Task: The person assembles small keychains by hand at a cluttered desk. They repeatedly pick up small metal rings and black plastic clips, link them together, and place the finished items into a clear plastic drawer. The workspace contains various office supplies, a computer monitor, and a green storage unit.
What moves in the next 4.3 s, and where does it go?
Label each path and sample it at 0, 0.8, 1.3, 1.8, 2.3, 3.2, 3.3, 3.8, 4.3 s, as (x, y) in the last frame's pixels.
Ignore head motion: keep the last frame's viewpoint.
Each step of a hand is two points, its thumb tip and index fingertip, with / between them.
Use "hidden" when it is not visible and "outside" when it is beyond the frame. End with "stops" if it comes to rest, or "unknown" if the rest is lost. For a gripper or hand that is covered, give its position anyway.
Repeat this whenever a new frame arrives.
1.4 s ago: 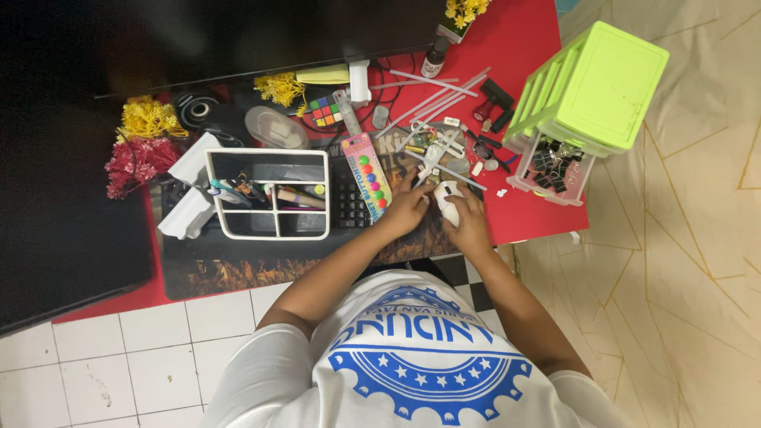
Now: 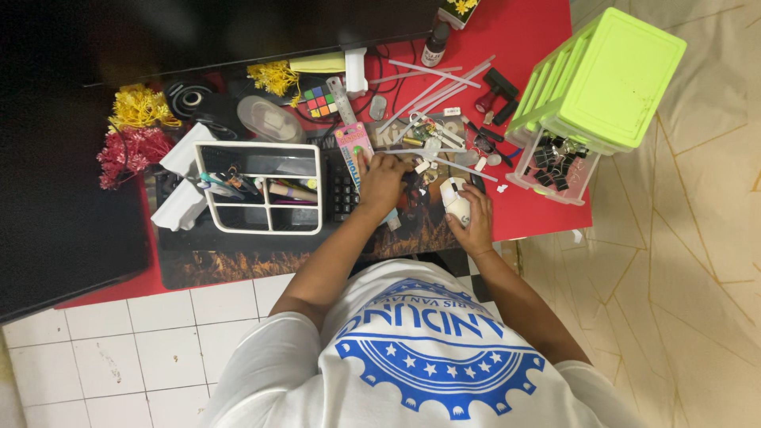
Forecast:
small orange keychain cord with clip: hidden (417, 171) (442, 177) (450, 174) (457, 178) (441, 195) (442, 194) (441, 202) (442, 192)
left hand: (403, 186)/(409, 168) (411, 173)/(409, 163) (435, 182)/(437, 176) (436, 180)/(441, 178) (444, 181)/(447, 178) (436, 198)/(436, 187) (438, 198)/(437, 188) (437, 206)/(440, 197) (425, 198)/(426, 192)
right hand: (448, 214)/(461, 192) (449, 214)/(460, 193) (445, 194)/(452, 171) (469, 174)/(471, 168) (458, 188)/(459, 169) (449, 194)/(447, 192) (453, 191)/(452, 188) (447, 204)/(445, 201) (474, 190)/(472, 189)

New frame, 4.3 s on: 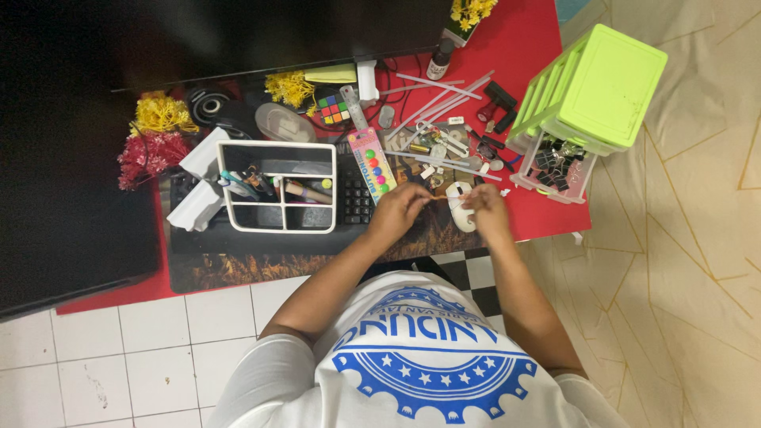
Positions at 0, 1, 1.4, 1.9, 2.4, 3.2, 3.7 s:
small orange keychain cord with clip: (442, 197) (388, 191) (373, 203) (365, 222) (392, 216) (451, 219) (464, 216)
left hand: (425, 203)/(426, 196) (372, 197)/(376, 187) (363, 207)/(367, 199) (357, 225)/(364, 217) (380, 215)/(385, 206) (449, 219)/(448, 206) (444, 215)/(447, 201)
right hand: (474, 195)/(472, 194) (416, 194)/(416, 184) (378, 209)/(379, 203) (372, 230)/(372, 214) (434, 223)/(436, 218) (452, 223)/(449, 210) (487, 213)/(487, 207)

